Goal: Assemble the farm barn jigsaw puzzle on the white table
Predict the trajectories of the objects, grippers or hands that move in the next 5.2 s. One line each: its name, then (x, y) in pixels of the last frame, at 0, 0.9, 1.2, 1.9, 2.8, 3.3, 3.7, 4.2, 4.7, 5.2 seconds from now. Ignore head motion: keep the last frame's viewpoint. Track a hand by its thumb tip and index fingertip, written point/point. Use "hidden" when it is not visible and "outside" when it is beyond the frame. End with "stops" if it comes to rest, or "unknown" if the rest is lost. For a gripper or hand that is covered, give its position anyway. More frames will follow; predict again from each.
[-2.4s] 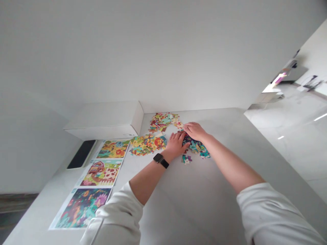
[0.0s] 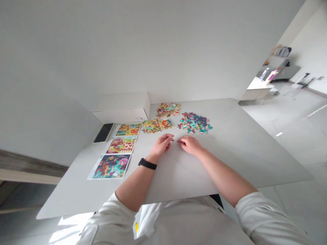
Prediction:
teal and yellow corner puzzle piece: hidden (202, 128) (196, 128) (176, 138) (177, 136) (181, 139) (202, 150) (207, 158) stops
left hand: (174, 137)/(173, 137) (172, 136)/(174, 138) (172, 136)/(173, 137) (175, 138)/(172, 140) (175, 137)/(172, 139) (178, 140)/(176, 141) (193, 161)/(198, 154) (201, 175)/(206, 165) (201, 172)/(206, 161) (183, 148)/(185, 144)
right hand: (180, 143)/(176, 144) (197, 127)/(199, 127) (194, 126)/(196, 127) (178, 138)/(180, 138) (180, 139)/(179, 131) (185, 142)/(180, 139) (205, 154)/(202, 152) (210, 163)/(206, 160) (209, 152)/(206, 152) (202, 132)/(201, 130)

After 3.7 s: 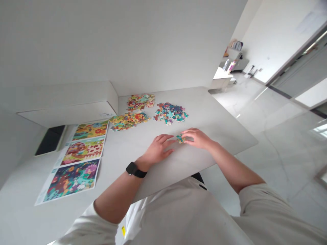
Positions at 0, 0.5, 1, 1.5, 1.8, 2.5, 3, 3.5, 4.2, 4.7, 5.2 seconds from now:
teal and yellow corner puzzle piece: (180, 138) (186, 146) stops
left hand: (173, 150)/(177, 143) (182, 162)/(185, 152) (181, 159)/(185, 148) (161, 140)/(164, 136) (160, 141)/(163, 136) (159, 127)/(160, 118) (159, 124)/(161, 123) (156, 136)/(158, 130) (157, 141)/(158, 136) (158, 133)/(155, 133) (156, 132)/(156, 131)
right hand: (184, 142)/(180, 140) (188, 149)/(185, 147) (186, 139)/(184, 140) (179, 122)/(177, 120) (171, 124)/(169, 124) (170, 125)/(167, 123) (174, 126)/(173, 123) (176, 118)/(173, 117) (164, 136)/(161, 134) (161, 135)/(163, 137) (164, 131)/(166, 134)

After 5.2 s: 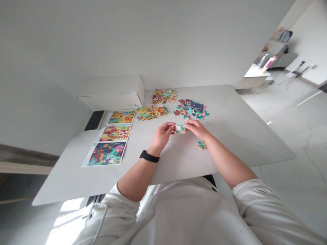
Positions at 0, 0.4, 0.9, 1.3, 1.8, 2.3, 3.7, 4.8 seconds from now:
white and teal edge puzzle piece: (180, 128) (182, 127) (182, 130) (182, 132) (189, 139) (195, 147) hidden (193, 144)
left hand: (176, 125)/(175, 125) (180, 132)/(176, 125) (179, 136)/(181, 130) (180, 137)/(182, 131) (188, 144)/(189, 138) (195, 152)/(197, 147) (195, 153)/(200, 149) (183, 132)/(186, 128)
right hand: (184, 126)/(185, 129) (185, 126)/(186, 129) (186, 128)/(186, 130) (186, 129)/(186, 131) (200, 130)/(197, 131) (206, 148)/(201, 147) (205, 148)/(200, 147) (199, 124)/(195, 125)

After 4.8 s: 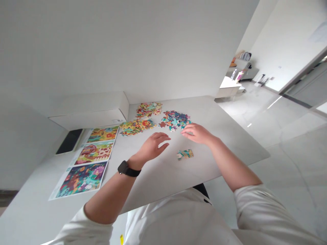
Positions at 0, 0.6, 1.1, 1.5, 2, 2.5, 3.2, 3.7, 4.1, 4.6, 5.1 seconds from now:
purple and teal edge puzzle piece: hidden hidden hidden hidden hidden hidden (185, 128) (173, 131) (172, 136) (173, 137) (181, 138)
left hand: (168, 144)/(171, 141) (156, 144)/(160, 137) (157, 147)/(161, 142) (158, 147)/(161, 141) (158, 147)/(161, 141) (159, 147)/(161, 141) (160, 146)/(162, 141) (173, 136)/(170, 140) (173, 139)/(170, 143) (174, 141)/(172, 145) (177, 147)/(178, 143)
right hand: (183, 135)/(180, 136) (173, 138)/(176, 142) (174, 139)/(176, 142) (186, 128)/(182, 125) (187, 127)/(186, 122) (187, 129)/(184, 127) (183, 131)/(180, 125) (178, 135)/(171, 127) (176, 138)/(174, 131) (176, 138)/(175, 133) (182, 139)/(182, 134)

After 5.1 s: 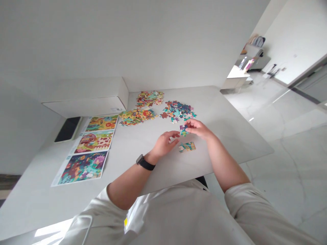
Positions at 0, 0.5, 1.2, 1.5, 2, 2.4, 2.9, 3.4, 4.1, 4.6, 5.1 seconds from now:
purple and teal edge puzzle piece: (183, 130) (188, 137) stops
left hand: (179, 139)/(180, 135) (183, 151)/(188, 149) (182, 150)/(188, 150) (182, 150)/(189, 148) (189, 152)/(191, 145) (186, 149)/(189, 142) (159, 128)/(162, 125) (165, 133)/(169, 132) (166, 132)/(170, 132) (166, 133)/(170, 133) (166, 125)/(169, 122)
right hand: (184, 131)/(184, 126) (189, 139)/(189, 135) (190, 139)/(188, 136) (190, 138)/(188, 136) (191, 139)/(189, 136) (191, 137)/(189, 135) (182, 128)/(179, 127) (178, 129)/(176, 130) (186, 121)/(183, 119) (189, 122)/(188, 118) (188, 122)/(186, 118)

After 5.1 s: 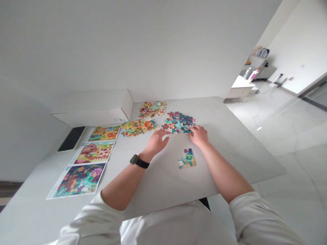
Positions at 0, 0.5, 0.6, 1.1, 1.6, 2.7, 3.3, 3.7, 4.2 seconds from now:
light blue and magenta puzzle piece: hidden hidden hidden (169, 122) (161, 127) (155, 139) (165, 143) (170, 144) (168, 149)
left hand: (167, 137)/(170, 134) (171, 123)/(169, 120) (173, 123)/(170, 120) (169, 123)/(167, 121) (162, 129)/(158, 124) (156, 142)/(150, 144) (165, 147)/(160, 148) (165, 147)/(164, 147) (168, 156)/(168, 148)
right hand: (190, 133)/(188, 130) (184, 133)/(182, 128) (181, 134)/(179, 129) (182, 133)/(181, 129) (183, 135)/(181, 130) (177, 132)/(176, 127) (169, 144)/(170, 139) (172, 144)/(172, 141) (170, 148)/(170, 144)

